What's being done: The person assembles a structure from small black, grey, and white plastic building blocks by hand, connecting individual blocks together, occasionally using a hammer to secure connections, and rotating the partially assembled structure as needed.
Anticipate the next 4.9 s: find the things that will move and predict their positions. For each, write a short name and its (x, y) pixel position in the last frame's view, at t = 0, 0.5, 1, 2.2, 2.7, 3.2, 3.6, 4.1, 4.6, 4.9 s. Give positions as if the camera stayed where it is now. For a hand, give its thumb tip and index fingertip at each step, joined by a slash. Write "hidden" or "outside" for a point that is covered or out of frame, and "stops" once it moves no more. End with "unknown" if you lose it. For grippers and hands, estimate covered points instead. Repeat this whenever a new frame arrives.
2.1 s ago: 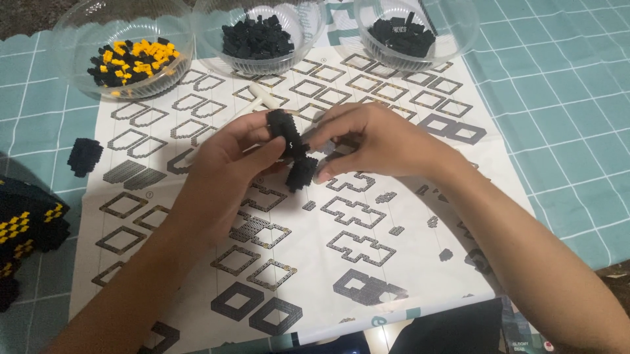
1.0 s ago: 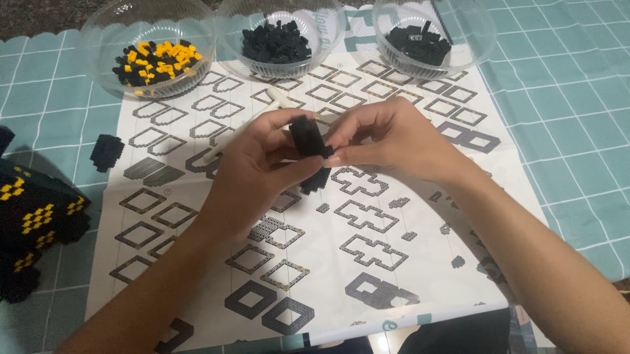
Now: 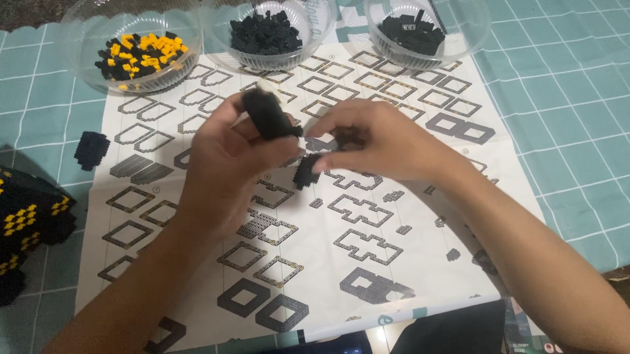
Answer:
long black block assembly: (269, 115) (280, 123) (279, 122) (290, 131) (290, 129) (290, 129) (290, 128) (284, 124) stops
short black block assembly: (307, 171) (306, 172) (314, 163) (320, 145) (320, 142) (319, 141) (318, 141) stops
left hand: (293, 149)/(276, 108) (302, 152)/(283, 110) (302, 150)/(282, 107) (307, 157)/(298, 121) (307, 153)/(300, 119) (307, 153)/(299, 119) (305, 154)/(299, 120) (302, 148)/(290, 116) stops
right hand: (316, 169)/(308, 143) (317, 185)/(307, 163) (325, 174)/(313, 148) (334, 156)/(302, 127) (330, 161)/(300, 123) (330, 160)/(301, 122) (328, 161)/(301, 122) (330, 155)/(304, 121) (332, 145)/(303, 116) (335, 140)/(304, 115)

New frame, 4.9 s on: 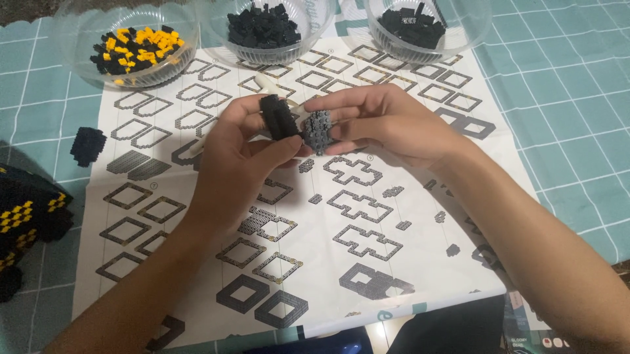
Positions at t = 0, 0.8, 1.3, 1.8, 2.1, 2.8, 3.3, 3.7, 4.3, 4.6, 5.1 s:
right hand: (335, 135)/(303, 109) (334, 136)/(303, 110) (333, 139)/(301, 113) (332, 138)/(302, 113) (332, 141)/(303, 114) (337, 137)/(306, 111) (332, 138)/(304, 109) (329, 142)/(302, 110) (328, 139)/(302, 110) (333, 145)/(303, 107) (332, 138)/(314, 116)

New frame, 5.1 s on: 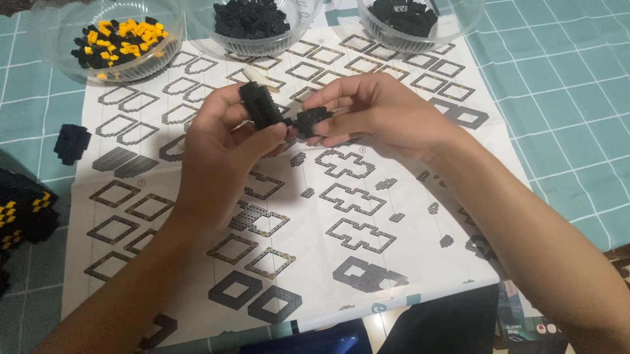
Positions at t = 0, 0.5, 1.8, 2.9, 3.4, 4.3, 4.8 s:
long black block assembly: (261, 106) (262, 106) (273, 115) (270, 100) (281, 104) (275, 97) (288, 102)
left hand: (284, 128)/(267, 95) (284, 129)/(266, 97) (292, 139)/(277, 104) (264, 123)/(258, 80) (266, 116)/(253, 75) (261, 115)/(265, 77) (282, 126)/(269, 86)
right hand: (322, 131)/(304, 110) (319, 136)/(301, 114) (318, 136)/(296, 100) (315, 117)/(299, 104) (317, 117)/(300, 105) stops

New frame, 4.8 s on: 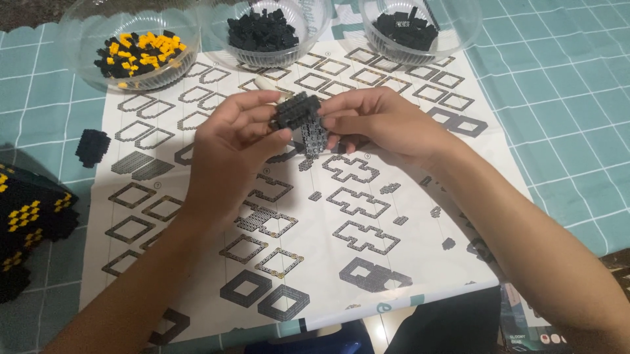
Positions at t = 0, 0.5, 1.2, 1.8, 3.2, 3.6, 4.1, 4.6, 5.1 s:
long black block assembly: (295, 111) (289, 111) (319, 105) (325, 93) (322, 99) stops
short black block assembly: (314, 138) (310, 146) (308, 144) (308, 142) (320, 160) (322, 160) (322, 161) (313, 159) (292, 146)
left hand: (290, 134)/(278, 97) (299, 142)/(282, 85) (315, 163)/(307, 122) (311, 170)/(304, 93) (327, 187)/(336, 137) (327, 187)/(331, 136) (326, 190)/(328, 130) (327, 186)/(333, 130) (314, 149)/(331, 143)
right hand: (327, 124)/(312, 121) (321, 123)/(309, 121) (328, 103)/(323, 110) (334, 90)/(334, 99) (328, 96)/(328, 102) stops

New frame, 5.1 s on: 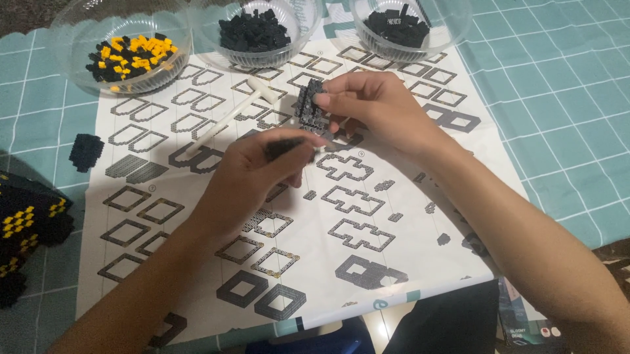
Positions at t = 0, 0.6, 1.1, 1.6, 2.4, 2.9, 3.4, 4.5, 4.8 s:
long black block assembly: (311, 105) (310, 107) (310, 106) (310, 110) (309, 113) (310, 106) (315, 98) (318, 126) (314, 133)
short black block assembly: (283, 149) (297, 146) (300, 147) (299, 148) (299, 152) (263, 129) (256, 124) (283, 127) (285, 127)
left hand: (306, 152)/(323, 145) (292, 147)/(302, 137) (304, 157)/(304, 129) (307, 155)/(301, 120) (309, 158)/(313, 142) (272, 123)/(278, 96) (262, 119)/(268, 92) (284, 142)/(281, 104) (284, 142)/(280, 106)
right hand: (317, 102)/(315, 104) (316, 102)/(317, 109) (316, 105)/(317, 108) (316, 105)/(314, 111) (316, 109)/(313, 115) (319, 101)/(318, 111) (323, 92)/(323, 103) (322, 116)/(311, 112) (311, 119)/(297, 119)

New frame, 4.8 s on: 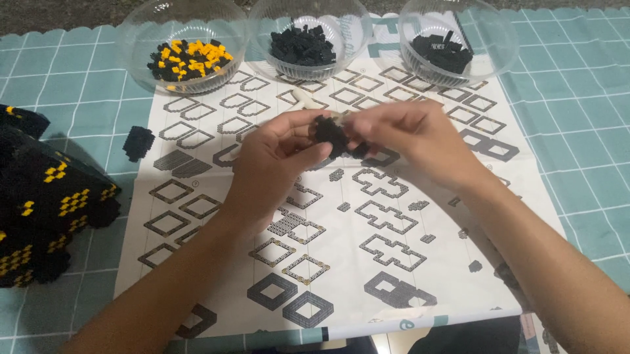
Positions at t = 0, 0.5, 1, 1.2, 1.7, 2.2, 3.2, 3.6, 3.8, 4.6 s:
long black block assembly: (357, 145) (352, 132) (345, 134) (343, 134) (351, 124) (348, 130) (343, 146) (346, 142) stops
short black block assembly: (330, 136) (330, 141) (334, 132) (284, 109) (317, 131) (291, 120) (295, 147) (296, 150) stops
left hand: (328, 150)/(327, 116) (333, 149)/(334, 131) (335, 141)/(336, 123) (292, 119)/(290, 95) (317, 141)/(307, 150) (296, 122)/(300, 105) (329, 151)/(319, 143) (334, 156)/(330, 135) (337, 157)/(334, 128) (342, 162)/(335, 132)
right hand: (357, 131)/(342, 130) (347, 143)/(333, 143) (345, 141)/(332, 145) (349, 132)/(333, 142) (365, 119)/(346, 125) (359, 127)/(342, 136) (355, 146)/(332, 130) (355, 151)/(337, 124) (357, 146)/(343, 115) (354, 154)/(342, 122)

